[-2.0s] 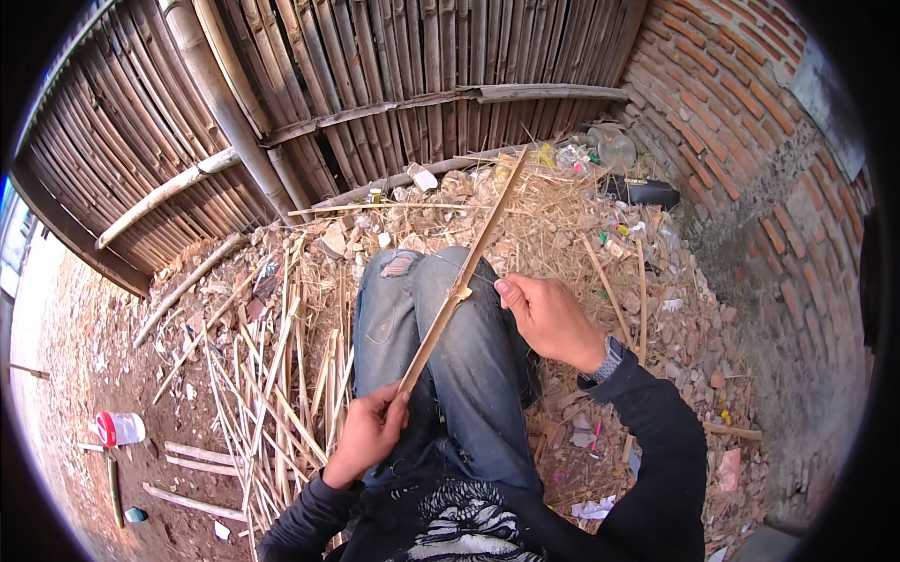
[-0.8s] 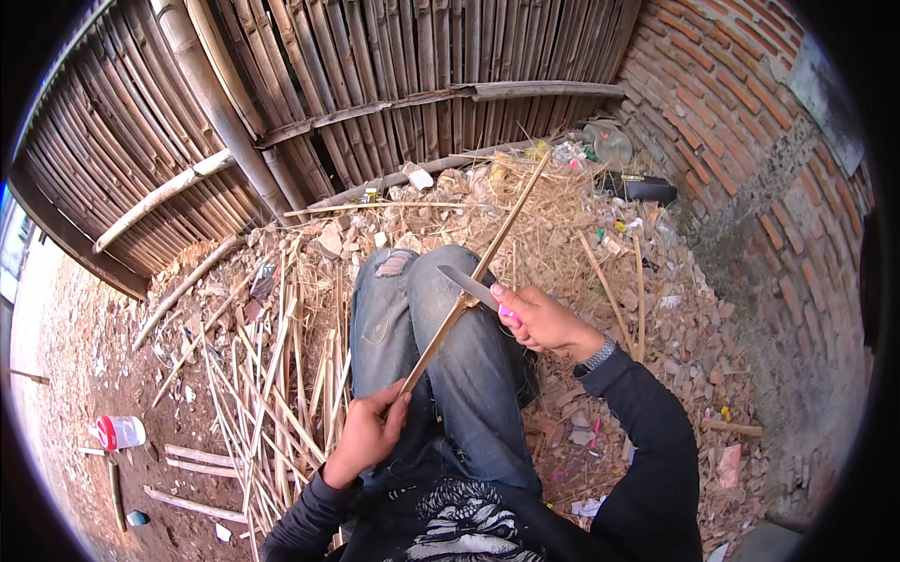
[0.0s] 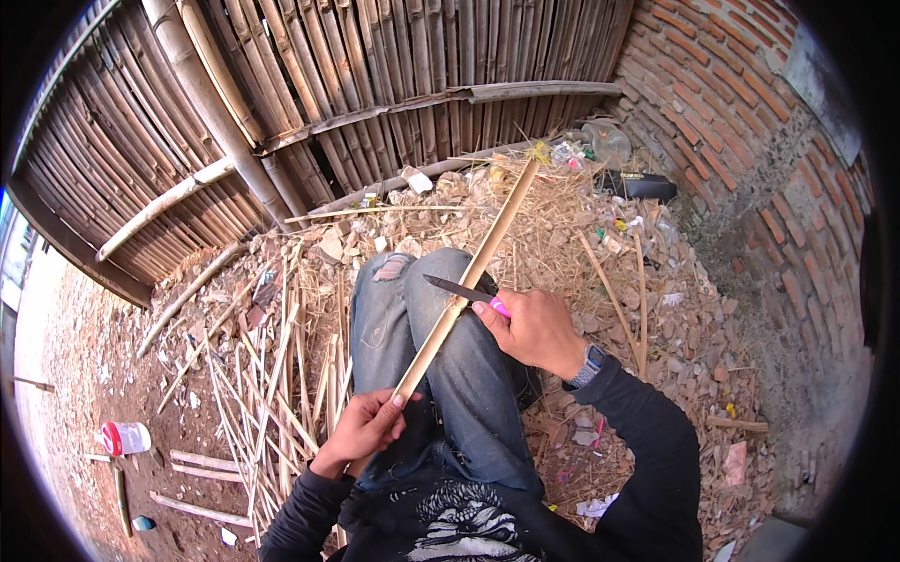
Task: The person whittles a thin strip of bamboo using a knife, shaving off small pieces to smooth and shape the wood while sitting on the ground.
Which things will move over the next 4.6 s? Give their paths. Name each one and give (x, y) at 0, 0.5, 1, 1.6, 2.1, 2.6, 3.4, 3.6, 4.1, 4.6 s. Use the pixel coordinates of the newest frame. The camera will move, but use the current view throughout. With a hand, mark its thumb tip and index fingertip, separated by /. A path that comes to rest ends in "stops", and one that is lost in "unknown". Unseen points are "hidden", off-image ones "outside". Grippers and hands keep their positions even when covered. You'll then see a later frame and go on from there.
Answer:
thin bamboo strip: (453, 309) (102, 281) (385, 295) (441, 302) (376, 261) (373, 267) (405, 266) (428, 260) (467, 296) (468, 286)
knife with pink handle: (481, 298) (531, 273) (509, 231) (536, 242) (504, 278) (539, 337) (557, 250) (542, 255) (503, 311) (482, 342)
left hand: (401, 398)/(418, 401) (39, 296)/(44, 267) (327, 324)/(344, 300) (351, 372)/(336, 352) (333, 373)/(343, 387) (331, 372)/(342, 387) (367, 384)/(367, 370) (384, 385)/(379, 363) (412, 408)/(399, 366) (431, 389)/(437, 387)
right hand: (481, 306)/(512, 314) (498, 284)/(526, 295) (461, 241)/(476, 262) (488, 252)/(514, 272) (476, 293)/(502, 288) (507, 365)/(525, 342) (523, 259)/(520, 271) (527, 259)/(513, 280) (498, 319)/(513, 339) (477, 348)/(502, 365)

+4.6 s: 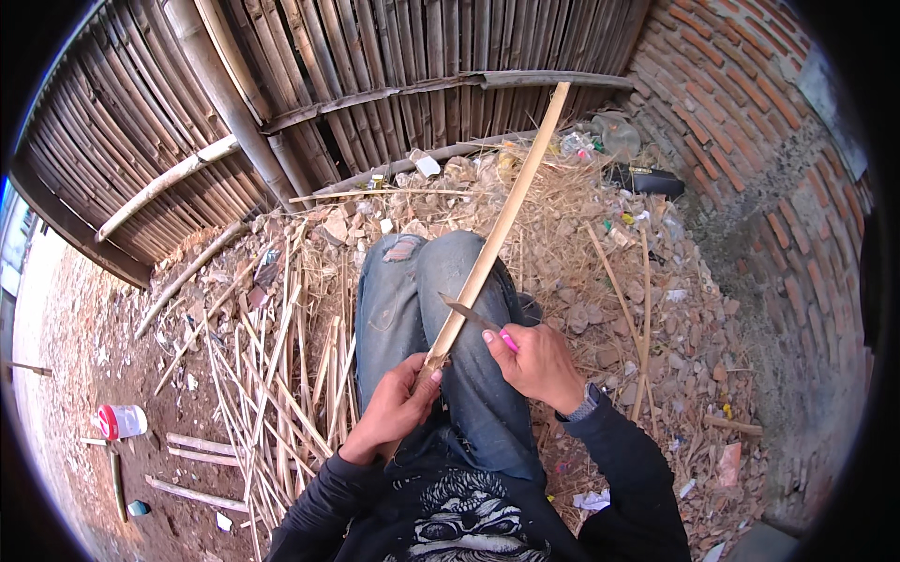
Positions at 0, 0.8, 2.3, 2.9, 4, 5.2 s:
thin bamboo strip: (481, 271) (470, 319) (447, 304) (463, 315) (416, 342) (415, 345)
knife with pink handle: (494, 329) (582, 227) (504, 320) (564, 243) (620, 194) (560, 223)
left hand: (440, 375)/(445, 373) (393, 443)/(399, 451) (409, 418)/(411, 433) (411, 431)/(410, 447) (332, 467)/(325, 485) (329, 463)/(325, 475)
right hand: (489, 334)/(512, 353) (575, 221)/(588, 249) (494, 331)/(524, 337) (554, 252)/(571, 274) (610, 190)/(620, 220) (557, 227)/(574, 249)

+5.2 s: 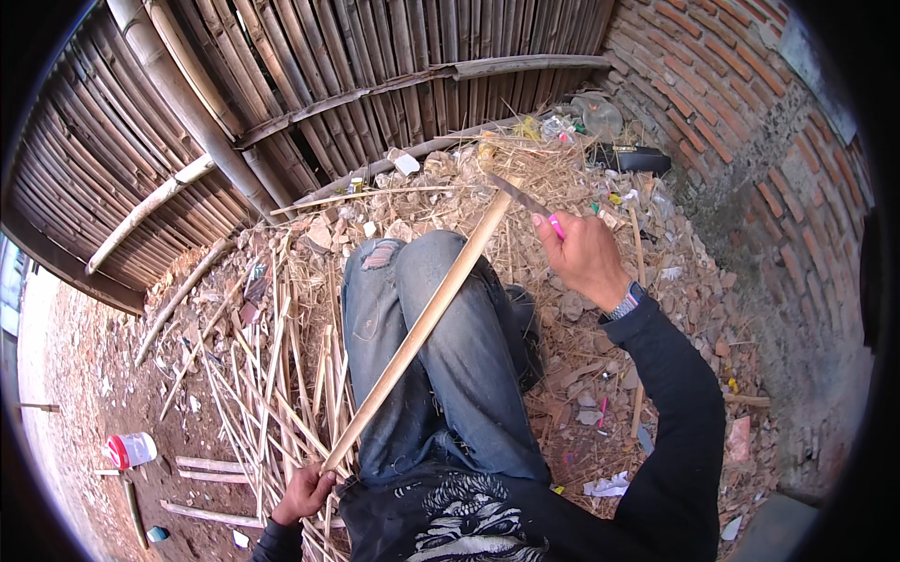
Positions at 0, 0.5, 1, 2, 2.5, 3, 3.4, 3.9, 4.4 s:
thin bamboo strip: (408, 348) (411, 346) (409, 347) (389, 328) (407, 346) (405, 346) (410, 342) (423, 326) (431, 319)
knife with pink handle: (543, 212) (521, 296) (573, 238) (537, 196) (582, 179) (552, 220) (533, 246) (527, 272) (528, 256)
left hand: (333, 475)/(330, 486) (333, 472)/(328, 475) (332, 473)/(325, 479) (323, 465)/(317, 474) (326, 480)/(323, 487) (330, 476)/(321, 483) (332, 477)/(328, 485) (349, 460)/(349, 469) (352, 452)/(349, 460)
right hand: (539, 218)/(560, 238) (517, 311)/(540, 312) (568, 248)/(587, 268) (529, 210)/(554, 216) (577, 181)/(594, 206) (561, 224)/(564, 237) (536, 242)/(543, 272) (532, 267)/(542, 300) (533, 258)/(539, 291)

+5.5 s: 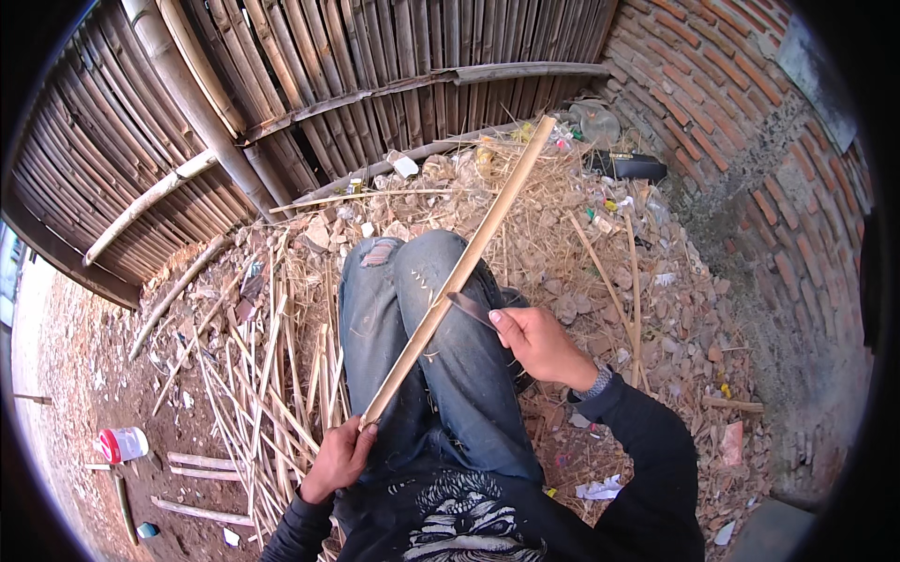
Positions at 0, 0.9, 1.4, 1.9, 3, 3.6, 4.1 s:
thin bamboo strip: (440, 305) (447, 287) (454, 284) (464, 272) (484, 272) (455, 266) (467, 266)
knife with pink handle: (491, 320) (522, 281) (491, 319) (500, 304) (466, 341) (551, 285) (485, 339)
left hand: (373, 428)/(366, 439) (399, 398)/(392, 410) (410, 387)/(403, 399) (425, 368)/(420, 384) (439, 375)/(429, 375) (427, 360)/(434, 368) (430, 360)/(434, 367)
right hand: (495, 315)/(509, 337) (530, 278)/(536, 308) (499, 316)/(508, 338) (508, 300)/(518, 324) (458, 354)/(473, 356) (549, 288)/(551, 299) (491, 339)/(506, 360)

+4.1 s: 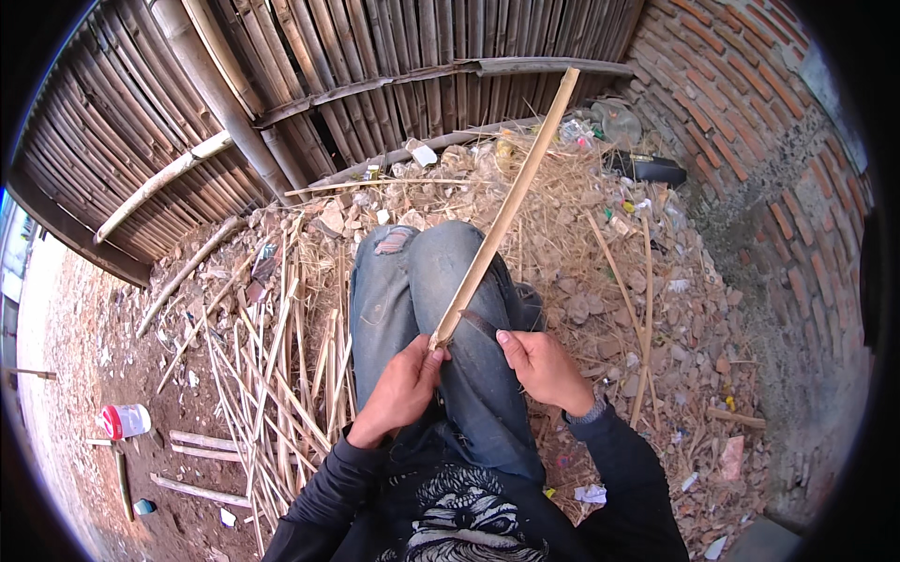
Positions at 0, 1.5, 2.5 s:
knife with pink handle: (496, 334) (479, 368) (480, 355)
left hand: (439, 352)/(443, 359) (439, 348)/(448, 364) (426, 363)/(432, 378)
right hand: (502, 334)/(516, 356) (465, 392)/(472, 386) (465, 366)/(505, 371)

